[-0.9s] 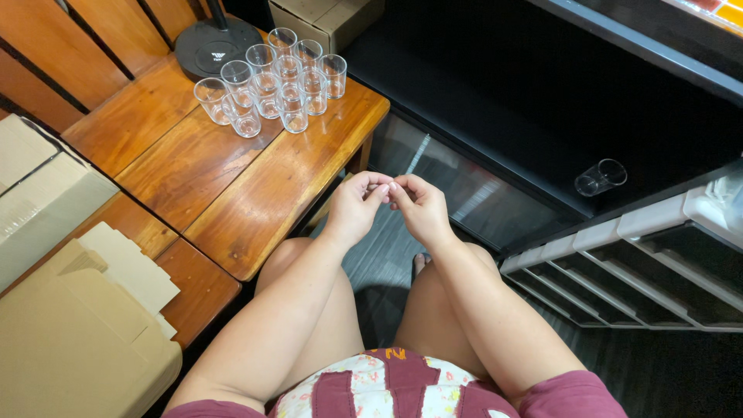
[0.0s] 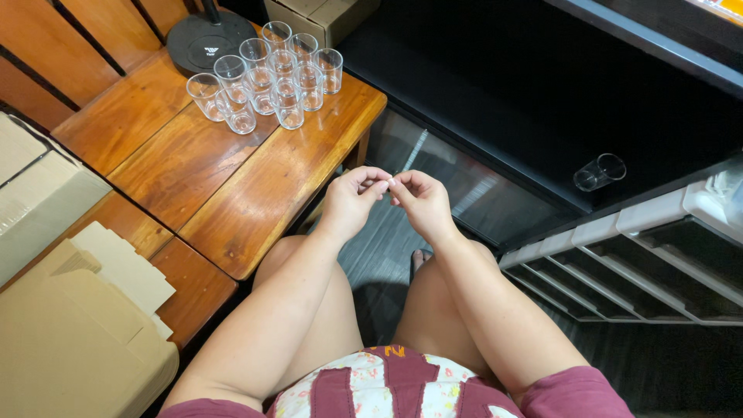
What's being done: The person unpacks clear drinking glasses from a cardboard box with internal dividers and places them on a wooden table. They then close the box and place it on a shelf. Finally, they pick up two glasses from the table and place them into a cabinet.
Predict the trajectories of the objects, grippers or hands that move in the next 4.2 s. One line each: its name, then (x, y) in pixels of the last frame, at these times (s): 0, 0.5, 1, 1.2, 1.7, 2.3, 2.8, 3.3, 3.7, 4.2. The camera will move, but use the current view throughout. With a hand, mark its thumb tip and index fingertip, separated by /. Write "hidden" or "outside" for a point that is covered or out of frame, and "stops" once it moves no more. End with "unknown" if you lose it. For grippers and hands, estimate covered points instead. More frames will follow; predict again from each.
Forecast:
clear drinking glass: (289, 106) (289, 106) (289, 106) (289, 106) (293, 108) (299, 113) (429, 120) (556, 190) (593, 197) (602, 191)
left hand: (386, 184)/(391, 176) (303, 130)/(300, 123) (290, 131)/(273, 118) (292, 129)/(273, 111) (298, 131)/(278, 115) (301, 133)/(283, 110) (426, 142)/(415, 112) (546, 207)/(551, 178) (586, 213)/(588, 186) (594, 206)/(592, 182)
right hand: (388, 181)/(390, 184) (362, 156)/(367, 148) (309, 135)/(316, 115) (301, 131)/(311, 107) (296, 131)/(311, 103) (301, 137)/(309, 109) (419, 144)/(441, 118) (536, 206)/(566, 193) (571, 210)/(599, 210) (581, 203)/(605, 203)

